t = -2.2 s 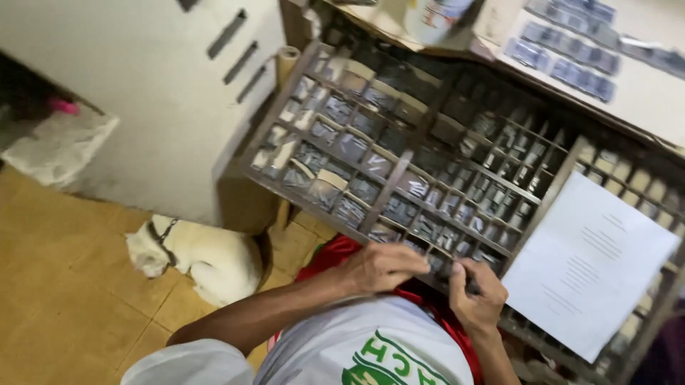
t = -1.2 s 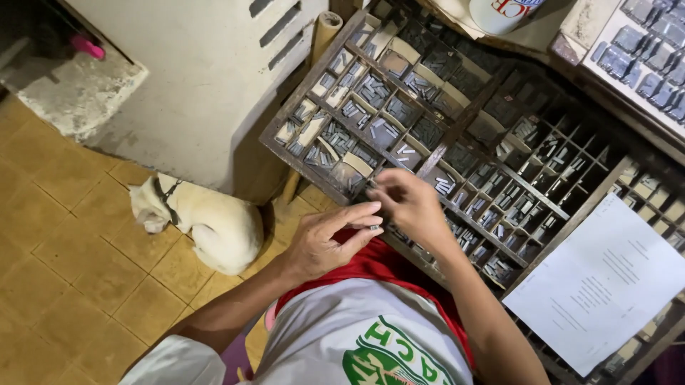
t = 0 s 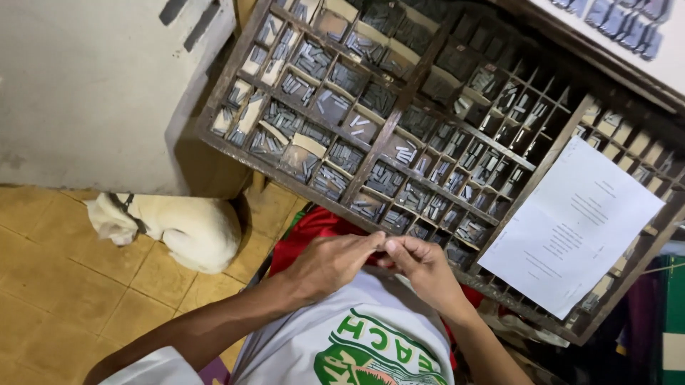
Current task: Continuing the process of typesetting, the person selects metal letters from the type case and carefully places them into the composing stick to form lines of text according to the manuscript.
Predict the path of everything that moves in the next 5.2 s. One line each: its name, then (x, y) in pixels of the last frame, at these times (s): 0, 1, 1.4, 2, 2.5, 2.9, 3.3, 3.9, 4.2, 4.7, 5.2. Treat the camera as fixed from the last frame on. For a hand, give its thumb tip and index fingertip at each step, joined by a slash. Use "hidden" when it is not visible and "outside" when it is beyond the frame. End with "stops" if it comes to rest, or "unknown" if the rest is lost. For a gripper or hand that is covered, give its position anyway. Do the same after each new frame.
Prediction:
short row of metal type: (379, 247) hidden hidden hidden (410, 224) hidden hidden hidden hidden hidden hidden
left hand: (365, 250)/(384, 236) (340, 217)/(356, 217) (345, 218)/(358, 215) (355, 223)/(369, 220) (403, 227)/(416, 208) (363, 201)/(374, 184) (335, 189)/(342, 175) (332, 191)/(340, 179) (335, 196)/(338, 180) (337, 200)/(342, 182) (332, 213)/(341, 199)
right hand: (387, 243)/(378, 245) (369, 205)/(374, 208) (368, 204)/(371, 212) (433, 215)/(431, 205) (429, 224)/(429, 218) (398, 170)/(390, 167) (341, 54)/(341, 63) (358, 67)/(342, 67) (373, 44)/(366, 45) (364, 67)/(363, 66) (361, 57)/(365, 61)

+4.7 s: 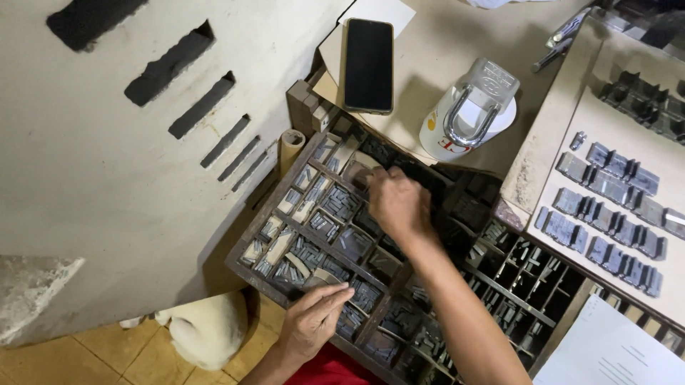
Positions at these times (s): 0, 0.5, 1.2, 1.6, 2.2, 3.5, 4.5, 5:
left hand: (346, 304)/(352, 290) (340, 317)/(350, 305) (340, 313)/(352, 308) (342, 316)/(352, 305) (352, 318)/(356, 307) (358, 319)/(364, 309) (360, 321)/(362, 311) (344, 323)/(359, 314)
right hand: (379, 185)/(378, 183) (376, 181)/(379, 180) (370, 208)/(379, 204) (379, 190)/(361, 179) (393, 174)/(378, 184) (416, 208)/(396, 181) (401, 186)/(400, 179) (374, 193)/(373, 203)

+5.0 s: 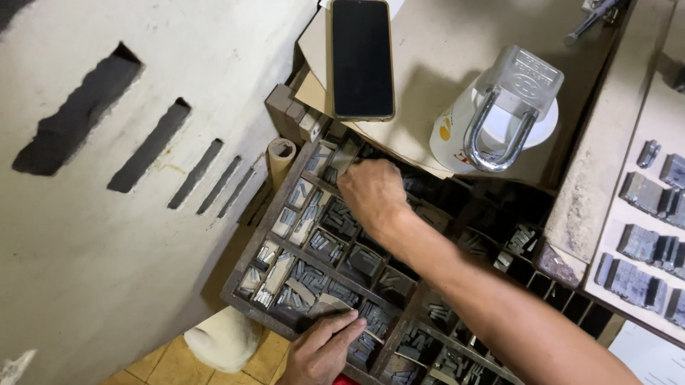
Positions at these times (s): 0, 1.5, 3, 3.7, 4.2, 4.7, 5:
left hand: (348, 330)/(363, 321) (343, 334)/(342, 323) (357, 348)/(352, 331) (361, 378)/(361, 336) (343, 349)/(350, 341) outside outside
right hand: (372, 187)/(372, 198) (383, 204)/(375, 189) (359, 194)/(340, 189) (366, 197)/(361, 196) (377, 243)/(377, 255) outside outside

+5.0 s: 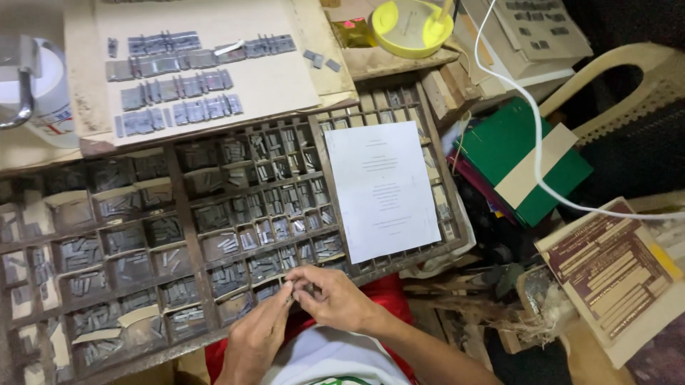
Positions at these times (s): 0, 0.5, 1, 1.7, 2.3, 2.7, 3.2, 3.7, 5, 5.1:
short row of metal type: (291, 297) (269, 298) (279, 302) (309, 288) (317, 293) (322, 293) (312, 290) (319, 286) (315, 282) (329, 271)
small metal type piece: hidden (351, 266) (354, 263) (336, 281) hidden hidden hidden hidden hidden hidden
left hand: (289, 305)/(289, 286) (269, 301)/(266, 288) (280, 304)/(280, 295) (314, 288)/(309, 268) (316, 289)/(313, 273) (318, 291)/(315, 271) (315, 291)/(312, 270) (319, 296)/(315, 268) (308, 291)/(308, 266) (293, 296)/(283, 269)
right hand: (296, 292)/(288, 286) (359, 272)/(349, 262) (362, 262)/(358, 254) (346, 278)/(343, 268) (340, 283)/(335, 274) (334, 284)/(330, 270) (330, 289)/(327, 280) (321, 290)/(317, 278) (322, 287)/(320, 274) (329, 275)/(332, 260)

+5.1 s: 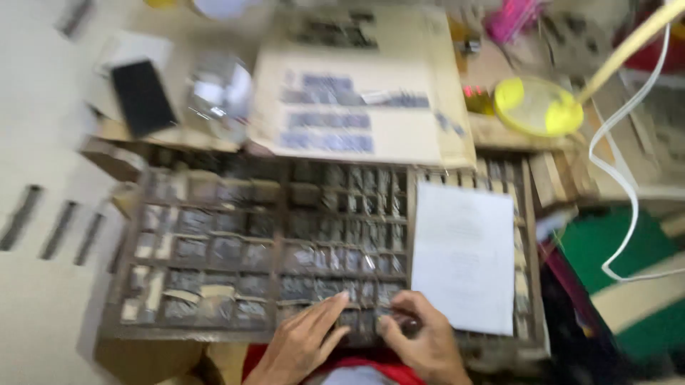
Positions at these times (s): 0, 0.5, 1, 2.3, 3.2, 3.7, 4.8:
short row of metal type: (385, 314) (399, 75) (376, 76) (381, 73) stops
left hand: (344, 325)/(345, 295) (289, 293)/(285, 268) (291, 293)/(285, 267) (296, 304)/(296, 282) (276, 304)/(278, 289) (266, 305)/(269, 295) (259, 295)/(266, 287)
right hand: (384, 318)/(391, 305) (400, 78)/(412, 66) (372, 76)/(390, 71) (400, 67)/(396, 76) (369, 86)/(380, 91) (437, 129)/(452, 124) (414, 313)/(407, 310)

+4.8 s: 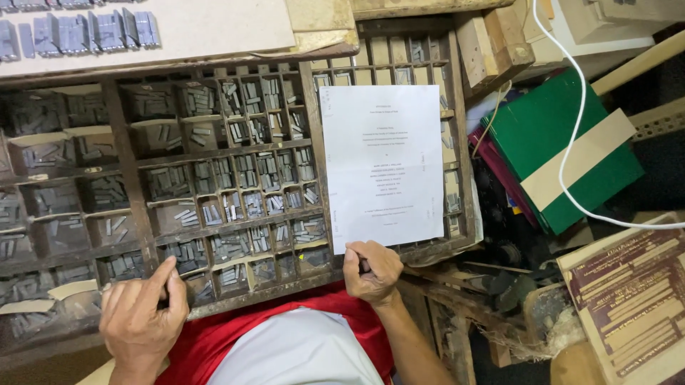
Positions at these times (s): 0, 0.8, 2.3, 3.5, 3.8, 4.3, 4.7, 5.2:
small metal type piece: hidden hidden hidden hidden (197, 209) (232, 222) (235, 234) hidden
left hand: (167, 271)/(173, 261) (168, 268)/(173, 259) (184, 330)/(188, 326) (157, 288)/(149, 276) (165, 277)/(159, 266) (180, 253)/(173, 238) (198, 258)/(204, 242) (154, 244)/(139, 228)
right hand: (354, 250)/(347, 247) (356, 249)/(351, 246) (140, 276)/(130, 275) (130, 138)/(118, 129) (203, 209)/(200, 199) (238, 226)/(237, 195) (236, 239)/(236, 209) (132, 200)/(135, 194)

